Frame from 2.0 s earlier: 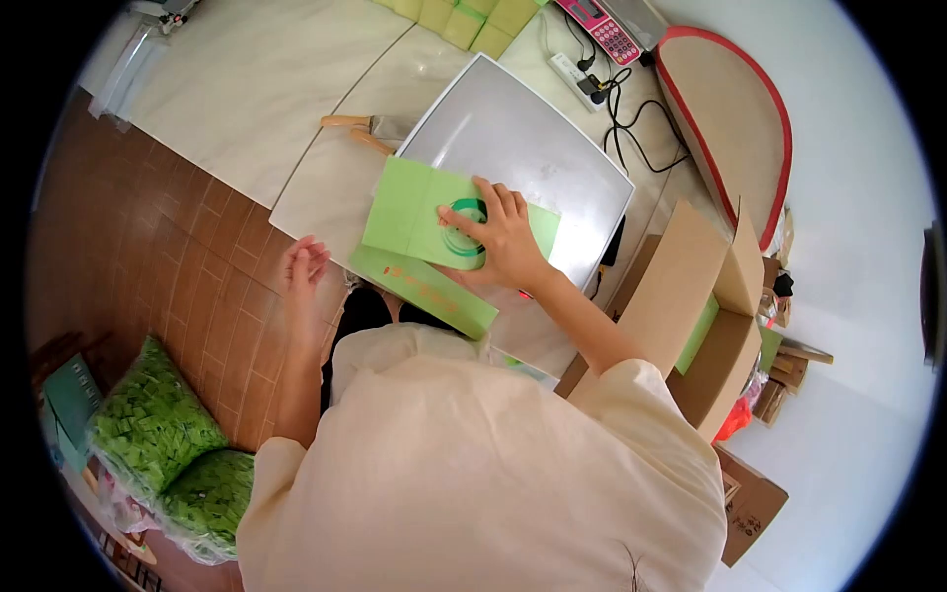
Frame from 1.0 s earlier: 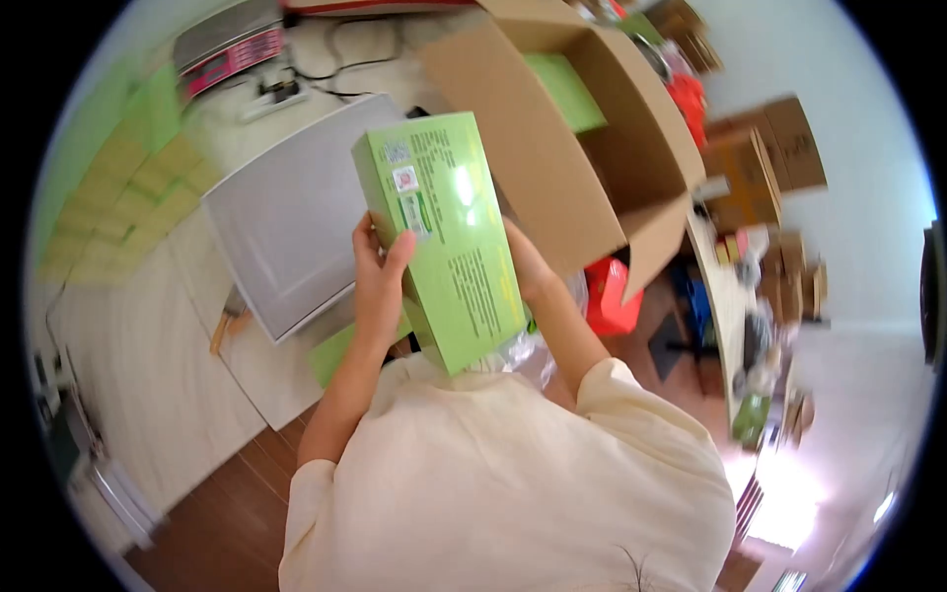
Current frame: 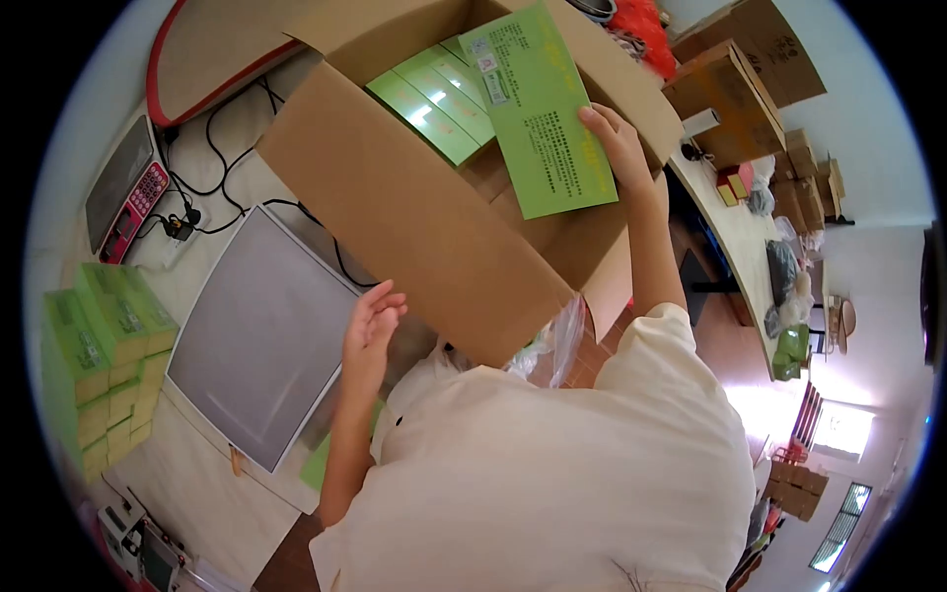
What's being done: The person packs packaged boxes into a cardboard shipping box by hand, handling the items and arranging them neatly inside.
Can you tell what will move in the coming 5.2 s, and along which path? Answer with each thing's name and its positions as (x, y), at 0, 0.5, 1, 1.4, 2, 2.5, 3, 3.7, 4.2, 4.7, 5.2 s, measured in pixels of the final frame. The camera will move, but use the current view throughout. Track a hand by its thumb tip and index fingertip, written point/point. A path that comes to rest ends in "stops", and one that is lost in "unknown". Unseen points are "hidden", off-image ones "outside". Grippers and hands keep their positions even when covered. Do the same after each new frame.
green tea box: (539, 112) (449, 102) (394, 120) (398, 122) (403, 126) (407, 129) (407, 129) (407, 129) hidden hidden hidden
green tea box: (323, 459) (323, 459) (323, 459) (323, 459) (332, 449) (279, 372) (267, 354) (234, 332) (212, 341) (295, 432) (290, 495)
left hand: (390, 307)/(392, 284) (366, 308)/(367, 293) (359, 329)/(357, 314) (311, 446)/(308, 433) (334, 534)/(327, 527) (290, 504)/(283, 497) (299, 495)/(293, 487) (261, 454)/(257, 447) (305, 499)/(301, 493) (321, 525)/(316, 519) (284, 513)/(276, 482)
right hand: (583, 112)/(575, 113) (472, 95)/(486, 88) (392, 138)/(396, 121) (380, 140)/(370, 123) (351, 445)/(316, 450) (261, 360)/(245, 344) (302, 393)/(239, 354) (249, 384)/(206, 354) (240, 367)/(197, 349) (352, 400)/(297, 411) (283, 418)/(290, 428)

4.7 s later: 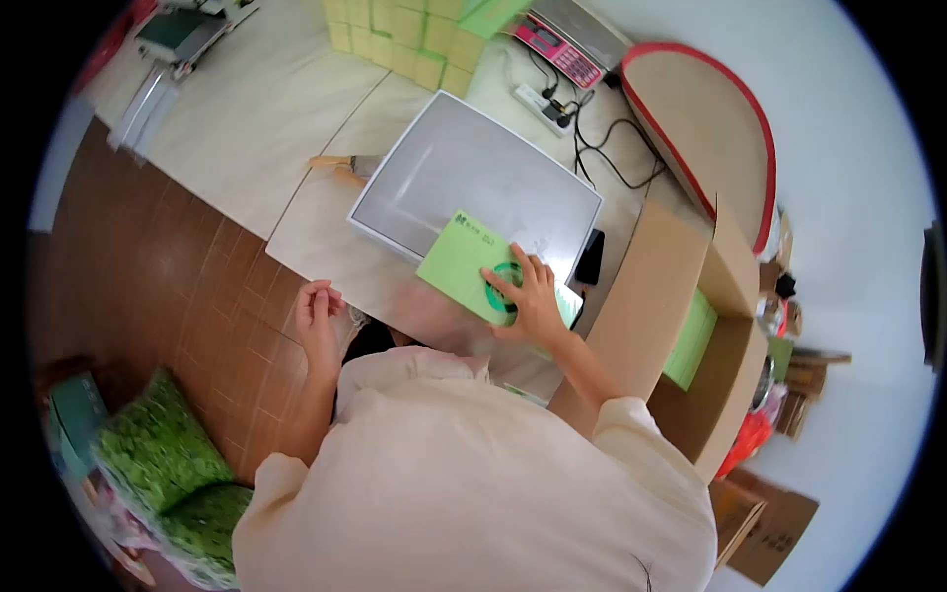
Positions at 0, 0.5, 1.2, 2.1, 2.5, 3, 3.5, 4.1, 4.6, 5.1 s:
green tea box: (497, 281) (435, 275) (500, 265) (508, 294) (491, 253) (439, 235) (498, 219) (508, 244) (491, 142) (489, 152)
left hand: (321, 290)/(328, 283) (387, 259)/(389, 238) (442, 242)/(476, 233) (460, 278)/(468, 247) (438, 223)/(436, 189) (414, 223)/(404, 207) (466, 257)/(450, 239) (432, 280)/(438, 277) (401, 271)/(409, 272) (381, 287)/(391, 283)
right hand: (497, 324)/(485, 271) (487, 259)/(460, 261) (570, 265)/(517, 261) (479, 327)/(508, 272) (461, 274)/(496, 224) (504, 227)/(482, 220) (483, 277)/(521, 206) (490, 284)/(511, 226) (473, 183)/(490, 133) (466, 189)/(485, 140)

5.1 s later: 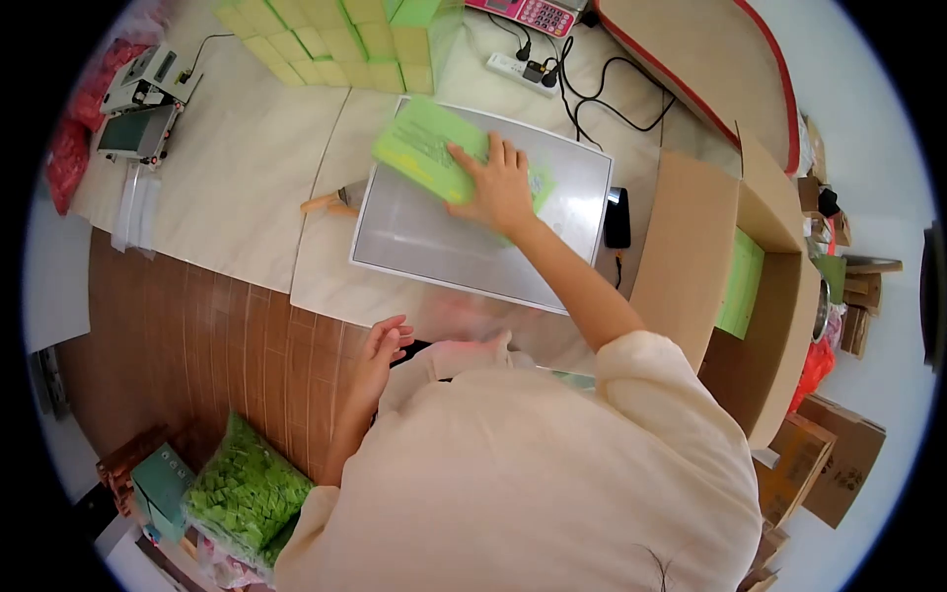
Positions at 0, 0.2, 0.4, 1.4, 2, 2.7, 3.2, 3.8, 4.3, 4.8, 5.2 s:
green tea box: (460, 160) (478, 216) (499, 294) (596, 309) (761, 428) (743, 392) (715, 374) stops
pair of green tea boxes: hidden hidden hidden outside outside outside outside outside outside outside (443, 43)
left hand: (394, 330)/(405, 319) (391, 331)/(403, 320) (383, 320)/(394, 311) (571, 342)/(558, 280) (678, 419)/(688, 380) (615, 329)/(612, 318) (584, 320)/(582, 310) (296, 112)/(303, 103) (316, 8)/(325, 8) outside (347, 69)/(337, 57)
right hand: (453, 201)/(454, 145) (478, 262)/(474, 205) (504, 340)/(498, 283) (640, 318)/(602, 301) (759, 442)/(779, 422) (735, 386)/(753, 375) (711, 377)/(728, 368) (674, 159)/(689, 138) outside outside (485, 14)/(475, 30)

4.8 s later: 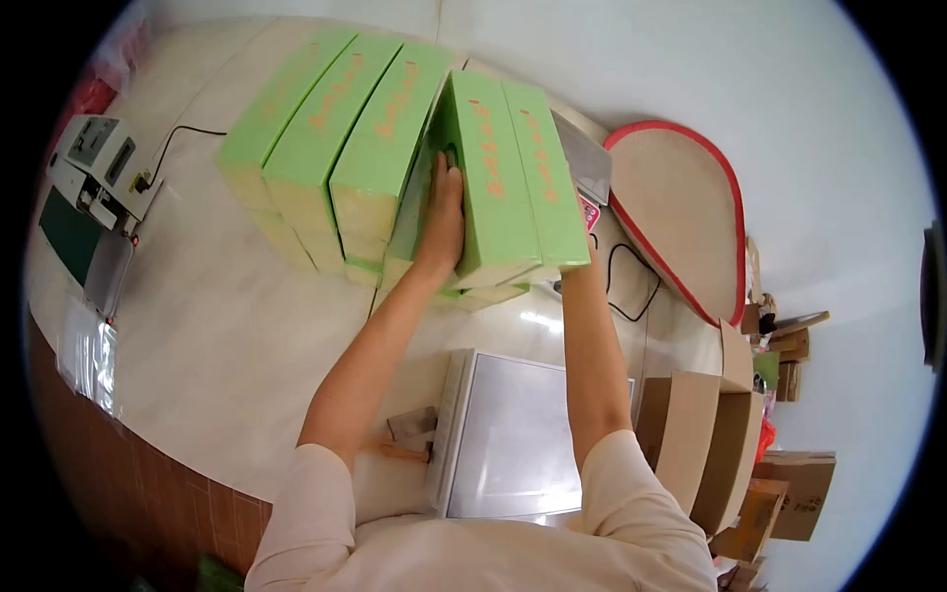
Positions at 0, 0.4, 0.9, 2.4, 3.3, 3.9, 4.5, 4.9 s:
pair of green tea boxes: (512, 181) (590, 365) (569, 473) (584, 471) (494, 474) (561, 469) (577, 460) (552, 460)
left hand: (460, 162)/(455, 151) (585, 475)/(520, 411) (590, 531)/(542, 513) (550, 476)/(537, 454) (435, 491)/(428, 468) (548, 491)/(520, 460) (550, 472)/(533, 443) (506, 489)/(494, 465)
right hand: (568, 167)/(532, 161) (638, 346)/(605, 336) (605, 445)/(581, 436) (664, 464)/(651, 443) (596, 456)/(582, 431) (642, 455)/(628, 441) (651, 457)/(639, 442) (636, 454)/(629, 434)

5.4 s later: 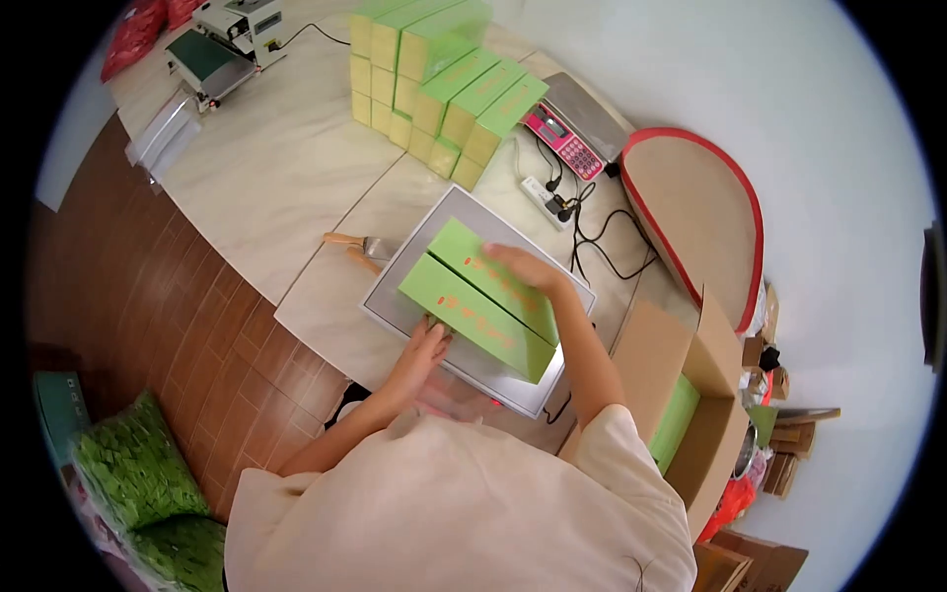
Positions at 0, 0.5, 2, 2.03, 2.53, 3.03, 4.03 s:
pair of green tea boxes: (481, 299) (562, 278) (566, 297) (564, 297) (565, 296) (564, 296) (532, 303)
left hand: (436, 326)/(434, 319) (532, 326)/(512, 267) (568, 230)/(573, 235) (568, 229)/(573, 234) (571, 227)/(575, 235) (571, 227)/(575, 235) (498, 270)/(495, 270)
right hand: (488, 250)/(481, 249) (573, 322)/(617, 274) (620, 291)/(613, 281) (619, 292)/(613, 281) (619, 291)/(613, 280) (619, 291)/(613, 280) (561, 326)/(550, 322)

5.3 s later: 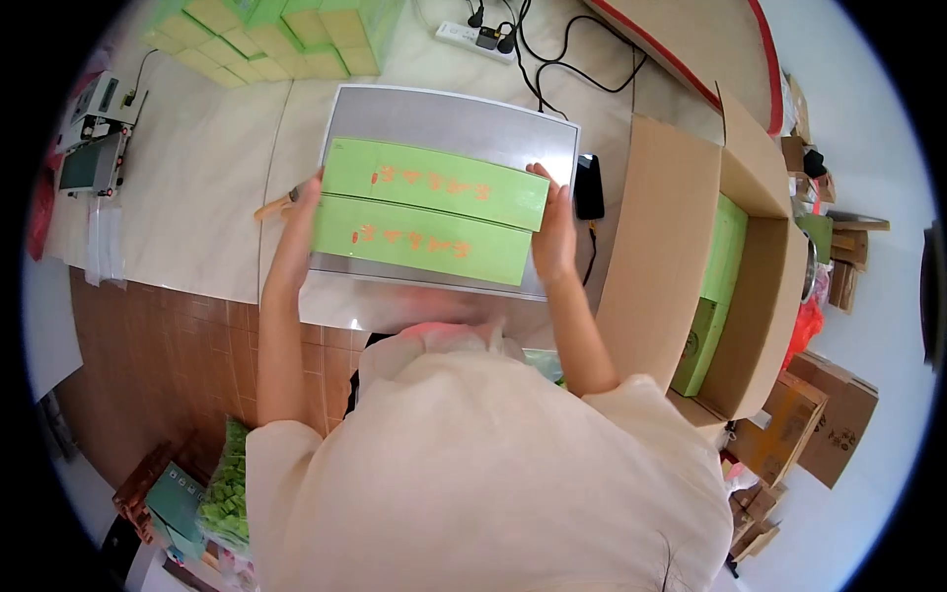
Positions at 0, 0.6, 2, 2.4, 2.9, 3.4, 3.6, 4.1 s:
pair of green tea boxes: (426, 212) (489, 210) (496, 215) (430, 192) (421, 201) (458, 127) (446, 134) (448, 132)
left hand: (315, 186)/(326, 183) (381, 173)/(404, 181) (404, 155)/(415, 156) (325, 138)/(342, 140) (394, 229)/(374, 204) (437, 210)/(363, 121) (410, 207)/(358, 125) (288, 223)/(320, 168)
right hand: (570, 182)/(535, 163) (616, 179)/(599, 164) (600, 222)/(589, 210) (539, 182)/(553, 169) (390, 164)/(397, 130) (459, 245)/(527, 128) (448, 255)/(521, 141) (464, 259)/(533, 169)

